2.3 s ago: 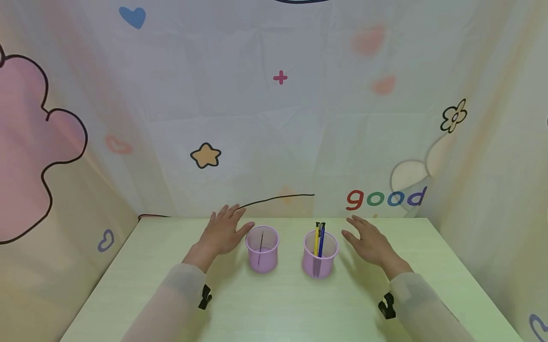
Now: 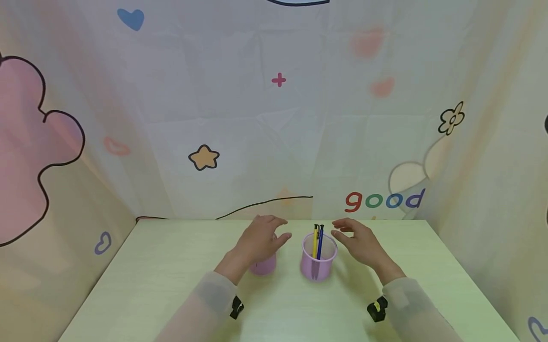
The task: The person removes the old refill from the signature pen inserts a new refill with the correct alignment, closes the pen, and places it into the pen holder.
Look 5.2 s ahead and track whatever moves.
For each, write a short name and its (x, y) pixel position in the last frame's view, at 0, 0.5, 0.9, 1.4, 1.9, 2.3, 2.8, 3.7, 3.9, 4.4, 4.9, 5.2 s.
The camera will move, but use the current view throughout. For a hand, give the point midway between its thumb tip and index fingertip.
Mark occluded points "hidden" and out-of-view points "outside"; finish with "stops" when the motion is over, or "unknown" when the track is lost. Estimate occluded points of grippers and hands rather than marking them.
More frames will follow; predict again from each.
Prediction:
yellow pen with black grip: (315, 249) (315, 249) (315, 249) (315, 249) (315, 249) (315, 249) (315, 248) (314, 247) (314, 246) (315, 242) (316, 240) (316, 238)
left hand: (291, 225) (298, 226) (304, 227) (308, 227) (312, 228) (313, 228) (314, 229) (314, 229) (314, 227) (316, 226) stops
right hand: (332, 224) (328, 222) (324, 221) (320, 221) (315, 222) (315, 222) (315, 221) (313, 221) (313, 219) (314, 215) (315, 212) (315, 210)

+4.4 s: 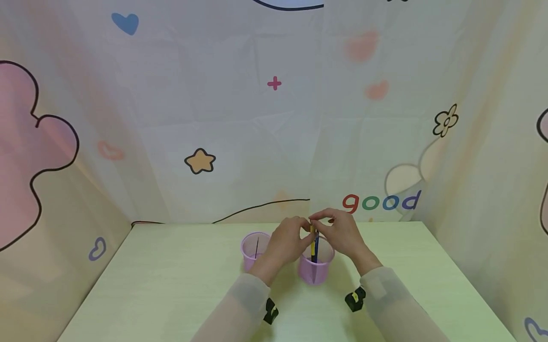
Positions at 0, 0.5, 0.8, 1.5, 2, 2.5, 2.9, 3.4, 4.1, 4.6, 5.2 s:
yellow pen with black grip: (313, 245) (313, 242) (313, 240) (314, 237) (315, 235) (315, 233) (314, 232) (311, 232) (305, 228) (305, 229) (300, 231)
left hand: (313, 229) (314, 229) (315, 227) (316, 221) (317, 221) (317, 225) (316, 227) (312, 228) (308, 226) (308, 226) (302, 227)
right hand: (311, 217) (312, 214) (312, 213) (311, 211) (312, 209) (312, 206) (310, 207) (308, 211) (306, 227) (306, 230) (307, 234)

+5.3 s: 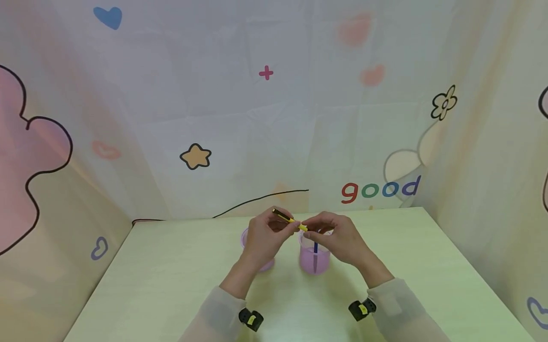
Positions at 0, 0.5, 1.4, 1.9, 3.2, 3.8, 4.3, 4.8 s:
yellow pen with black grip: (297, 224) (293, 226) (288, 233) (287, 235) (289, 244) (288, 246) (287, 249) (290, 252)
left hand: (298, 219) (291, 220) (286, 228) (287, 232) (280, 242) (279, 244) (278, 246) (282, 249)
right hand: (304, 227) (304, 230) (304, 231) (303, 233) (305, 238) (305, 241) (303, 243) (304, 248)

